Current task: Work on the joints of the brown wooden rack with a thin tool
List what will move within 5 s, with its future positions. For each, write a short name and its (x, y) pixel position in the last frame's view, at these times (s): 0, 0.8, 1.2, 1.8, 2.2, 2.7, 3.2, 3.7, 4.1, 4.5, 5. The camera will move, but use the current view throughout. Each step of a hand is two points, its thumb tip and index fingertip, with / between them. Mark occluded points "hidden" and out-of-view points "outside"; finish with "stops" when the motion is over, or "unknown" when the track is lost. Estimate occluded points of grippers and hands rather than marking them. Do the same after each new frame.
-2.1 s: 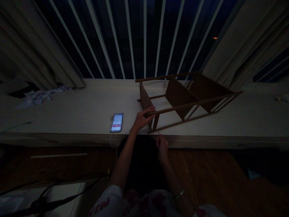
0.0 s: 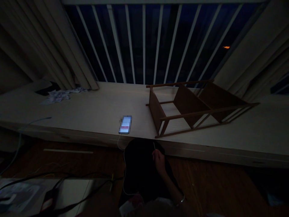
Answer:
small screw: hidden hidden hidden hidden hidden (116, 120) (133, 112) (137, 116) (140, 118) (144, 121) (144, 121)

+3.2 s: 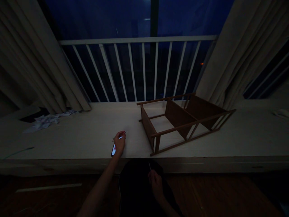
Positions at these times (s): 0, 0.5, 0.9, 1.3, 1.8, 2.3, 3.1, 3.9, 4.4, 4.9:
small screw: (125, 132) (130, 135) (133, 137) (137, 140) (137, 140) (138, 140) hidden hidden hidden hidden
left hand: (125, 134)/(124, 132) (137, 138)/(137, 136) (137, 142)/(137, 139) (135, 141)/(136, 141) unknown

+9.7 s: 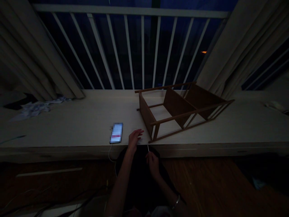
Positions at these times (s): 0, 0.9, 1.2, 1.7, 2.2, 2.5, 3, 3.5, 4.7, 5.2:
thin metal screwdriver: (149, 149) (142, 140) stops
left hand: (140, 131)/(141, 130) (140, 133)/(139, 132) (139, 133)/(135, 132) (138, 132)/(138, 132) (140, 134)/(141, 134) (140, 135)/(141, 135) (141, 136)/(142, 135) stops
right hand: (150, 153)/(147, 158) (144, 142)/(141, 147) (145, 143)/(141, 147) (145, 142)/(141, 148) (145, 142)/(141, 147) (145, 142)/(141, 147) (146, 142)/(142, 148) stops

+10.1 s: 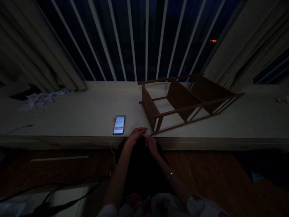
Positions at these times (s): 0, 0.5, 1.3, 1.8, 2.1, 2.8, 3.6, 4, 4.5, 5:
thin metal screwdriver: (147, 134) (147, 134) (146, 135) (147, 135) (147, 135) (147, 135) (148, 136) (149, 135) (155, 139) (159, 140)
left hand: (146, 130)/(147, 130) (145, 130)/(147, 129) (147, 131)/(146, 132) (147, 130)/(147, 130) (145, 130)/(147, 130) (146, 131)/(147, 130) (147, 131)/(148, 130) (147, 131)/(149, 131) (149, 133)/(150, 133) (151, 135)/(151, 134)
right hand: (149, 135)/(146, 141) (149, 136)/(146, 141) (148, 137)/(146, 143) (149, 136)/(146, 141) (149, 136)/(146, 141) (149, 136)/(147, 142) (150, 137)/(147, 142) (151, 137)/(148, 142) (157, 140)/(154, 145) (162, 144)/(160, 149)

